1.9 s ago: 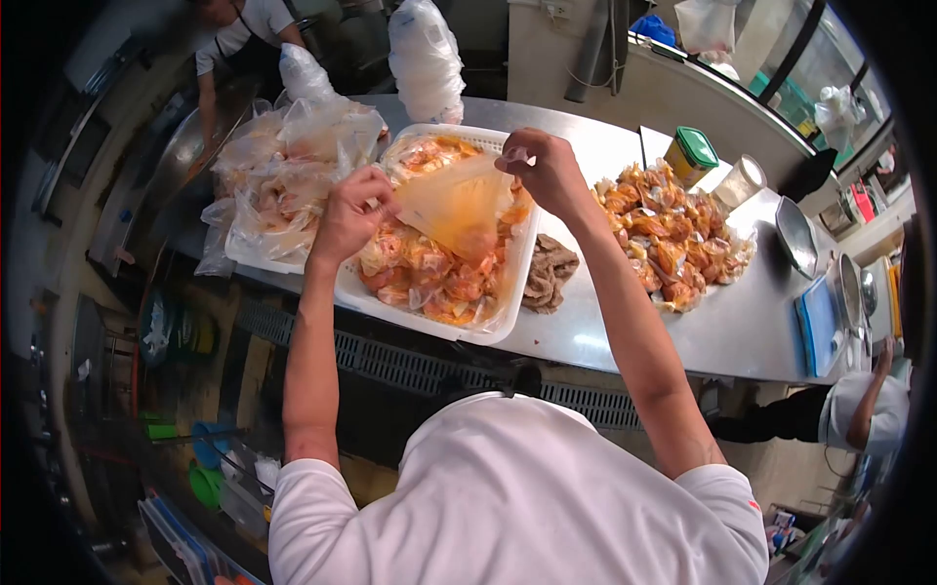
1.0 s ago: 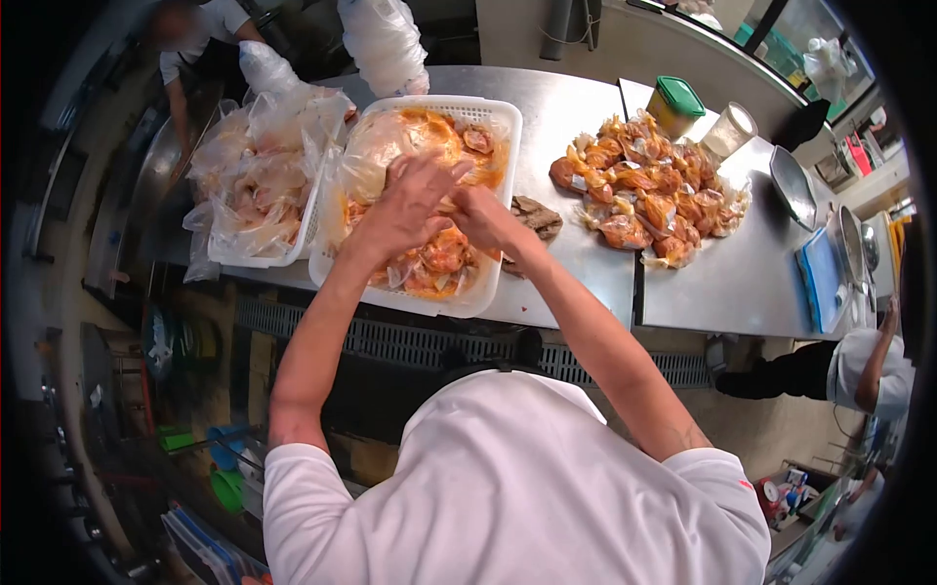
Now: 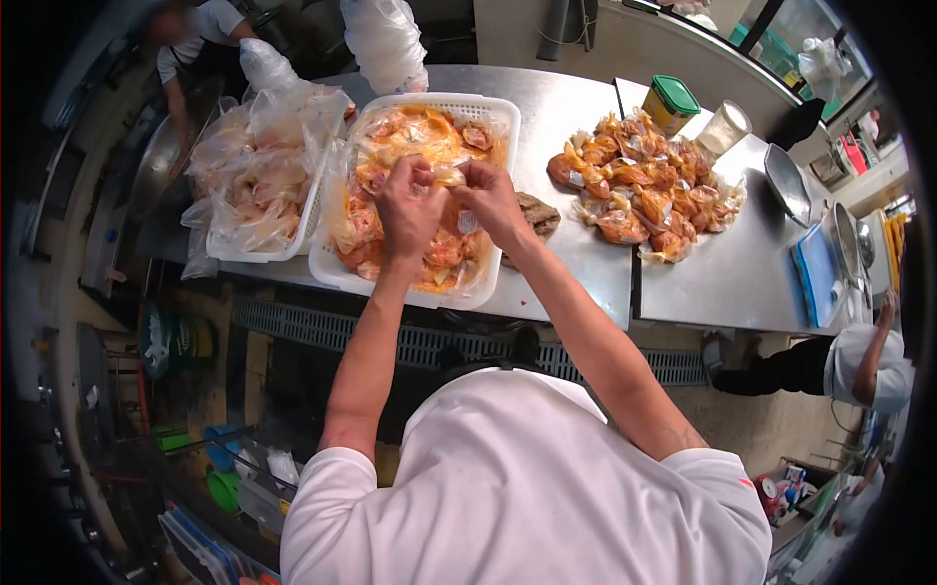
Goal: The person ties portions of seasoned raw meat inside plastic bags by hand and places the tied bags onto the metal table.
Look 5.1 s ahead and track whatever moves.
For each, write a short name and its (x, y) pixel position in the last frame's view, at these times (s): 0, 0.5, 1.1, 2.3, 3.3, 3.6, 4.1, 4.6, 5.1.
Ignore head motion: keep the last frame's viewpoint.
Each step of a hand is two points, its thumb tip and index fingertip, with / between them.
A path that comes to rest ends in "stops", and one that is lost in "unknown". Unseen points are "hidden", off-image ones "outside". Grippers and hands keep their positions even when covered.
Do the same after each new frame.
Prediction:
clear plastic bag of seasoned meat: (445, 197) (476, 214) hidden hidden hidden hidden hidden hidden hidden
clear plastic bag of seasoned meat: hidden hidden (351, 209) (477, 168) (435, 222) (409, 189) (440, 195) (479, 206) (607, 158)
left hand: (438, 185)/(427, 168) (483, 208)/(478, 194) (337, 185)/(334, 177) (463, 177)/(408, 120) (424, 228)/(426, 210) (473, 224)/(477, 225) (453, 197)/(434, 164) (475, 209)/(472, 194) (477, 169)/(471, 163)
right hand: (450, 183)/(447, 182) (475, 209)/(487, 205) (479, 174)/(479, 141) (458, 169)/(453, 171) (470, 215)/(463, 207) (431, 166)/(425, 175) (455, 186)/(452, 175) (480, 193)/(481, 197) (611, 164)/(625, 152)

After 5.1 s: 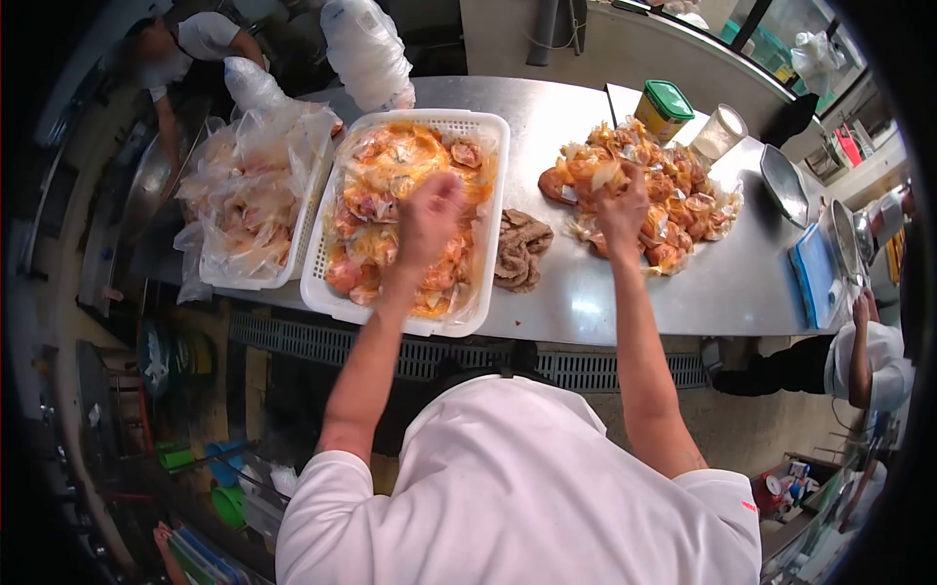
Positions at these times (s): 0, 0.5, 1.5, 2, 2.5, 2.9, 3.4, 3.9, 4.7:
clear plastic bag of seasoned meat: hidden (410, 163) (400, 197) (413, 214) (453, 199) (414, 183) (424, 225) (429, 211) (486, 228)
left hand: (464, 195)/(459, 189) (407, 155)/(399, 157) (391, 200)/(392, 184) (382, 190)/(363, 162) (445, 191)/(440, 181) (336, 157)/(330, 154) (434, 250)/(437, 243) (438, 217)/(426, 176) (498, 220)/(494, 218)
right hand: (604, 182)/(618, 169) (487, 181)/(488, 156) (419, 161)/(407, 154) (433, 152)/(433, 150) (441, 231)/(467, 150) (442, 218)/(433, 214) (422, 206)/(430, 194) (447, 194)/(437, 184) (480, 221)/(492, 214)

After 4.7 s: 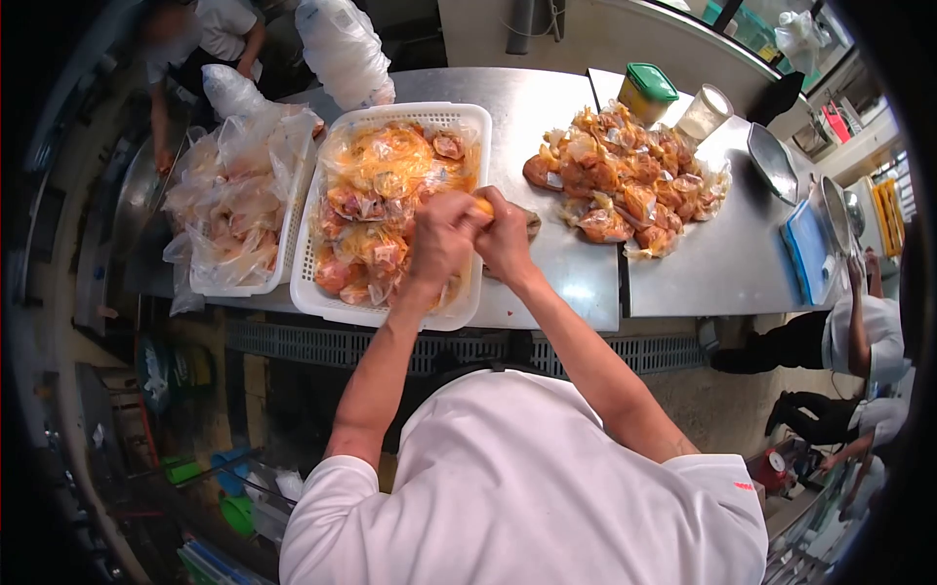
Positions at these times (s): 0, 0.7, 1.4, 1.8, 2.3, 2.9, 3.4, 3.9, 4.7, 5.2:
clear plastic bag of seasoned meat: hidden (372, 182) (379, 172) (417, 197) (406, 165) (413, 215) (397, 210) (415, 211) (490, 216) (601, 157)
left hand: (483, 211)/(478, 209) (367, 186)/(352, 174) (358, 158)/(345, 158) (419, 164)/(406, 153) (359, 123)/(343, 121) (405, 228)/(406, 222) (378, 206)/(396, 216) (436, 225)/(410, 181) (505, 230)/(499, 214) (389, 166)/(380, 145)
right hand: (465, 213)/(476, 206) (463, 206)/(464, 174) (399, 145)/(387, 112) (406, 171)/(406, 139) (431, 185)/(424, 174) (435, 213)/(438, 190) (414, 196)/(416, 185) (438, 199)/(423, 184) (502, 228)/(506, 210) (609, 156)/(623, 137)

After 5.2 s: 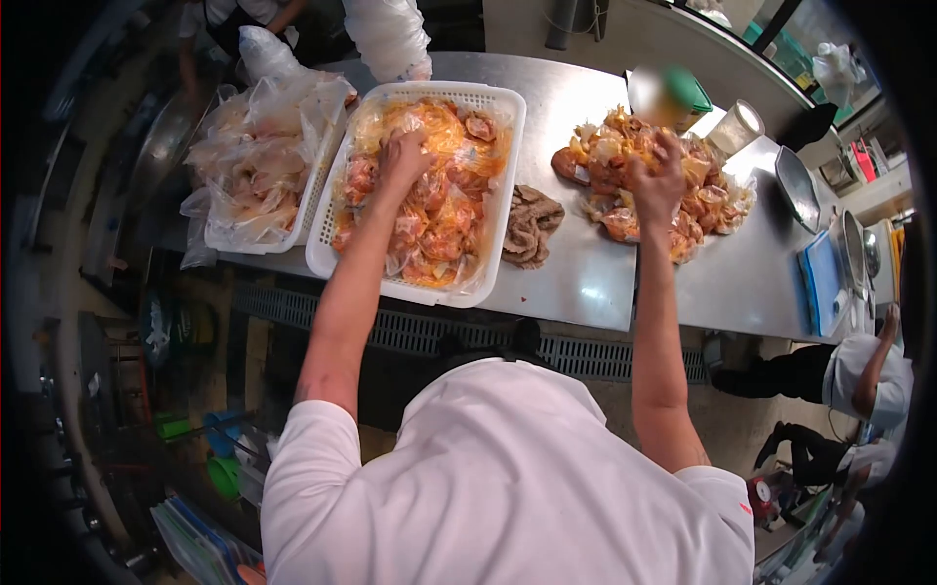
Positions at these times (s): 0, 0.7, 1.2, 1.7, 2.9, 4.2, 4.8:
clear plastic bag of seasoned meat: (427, 154) (443, 198) (483, 176) (447, 192) (481, 170) hidden hidden
left hand: (420, 139)/(413, 117) (409, 153)/(406, 136) (487, 168)/(476, 162) (451, 191)/(467, 157) (472, 160)/(468, 142) (465, 197)/(467, 194) (479, 243)/(472, 220)
right hand: (640, 154)/(656, 137) (444, 153)/(454, 142) (434, 181)/(475, 131) (451, 198)/(445, 191) (486, 172)/(483, 169) (479, 224)/(472, 184) (489, 181)/(495, 177)

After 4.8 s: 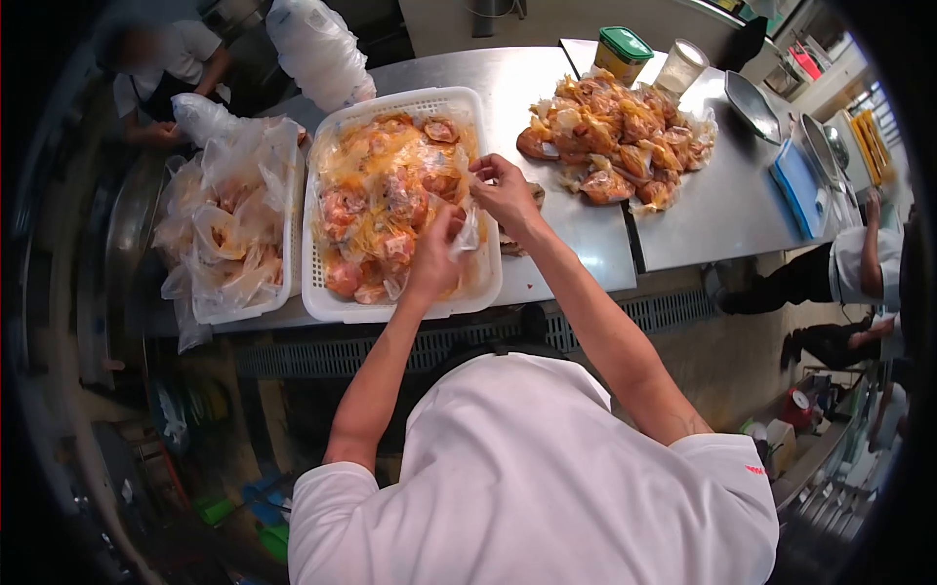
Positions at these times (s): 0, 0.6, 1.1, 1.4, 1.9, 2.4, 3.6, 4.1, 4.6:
clear plastic bag of seasoned meat: (463, 231) (451, 200) (446, 223) (450, 206) (410, 184) (417, 217) (465, 192) (555, 152) hidden
left hand: (477, 243)/(463, 222) (392, 195)/(397, 180) (435, 205)/(434, 172) (422, 181)/(437, 168) (356, 141)/(359, 126) (396, 232)/(402, 216) (445, 181)/(446, 163) (525, 206)/(522, 201) (380, 247)/(369, 224)
right hand: (470, 180)/(473, 175) (509, 168)/(504, 161) (477, 172)/(472, 170) (457, 202)/(488, 137) (440, 205)/(428, 199) (446, 203)/(445, 188) (470, 185)/(466, 180) (575, 144)/(579, 138) (518, 170)/(516, 148)

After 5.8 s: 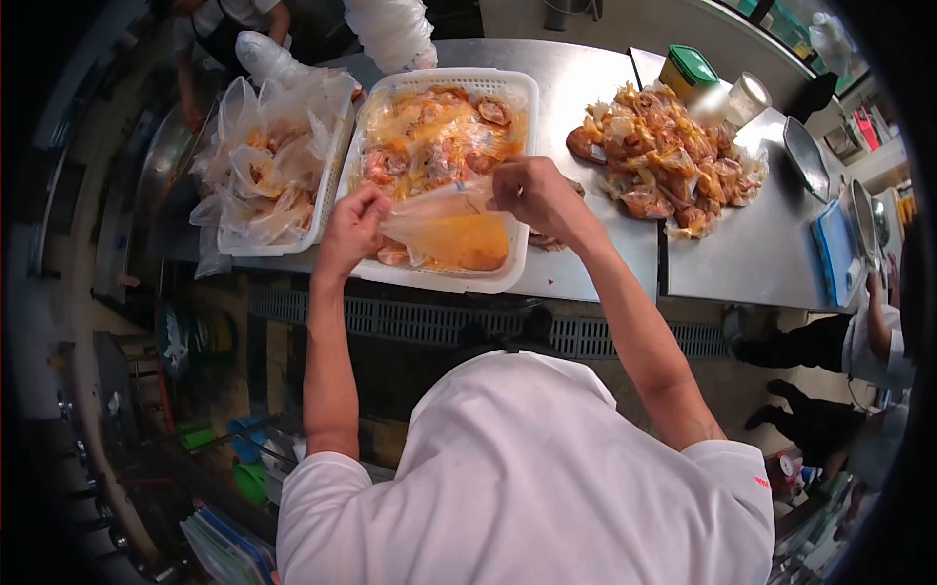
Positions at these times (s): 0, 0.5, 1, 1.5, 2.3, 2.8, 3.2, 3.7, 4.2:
clear plastic bag of seasoned meat: (454, 231) (461, 206) (465, 174) (440, 185) (437, 177) (457, 197) (475, 198) (489, 197) (572, 173)
left hand: (389, 204)/(387, 213) (467, 200)/(458, 156) (455, 150)/(444, 129) (445, 156)/(445, 153) (479, 225)/(498, 211) (464, 202)/(450, 162) (481, 197)/(471, 168) (481, 195)/(479, 183) (533, 194)/(520, 192)
right hand: (495, 203)/(507, 199) (488, 164)/(493, 162) (459, 209)/(456, 191) (444, 203)/(452, 203) (447, 177)/(442, 167) (476, 183)/(463, 172) (483, 186)/(479, 174) (488, 200)/(490, 195) (582, 167)/(593, 160)

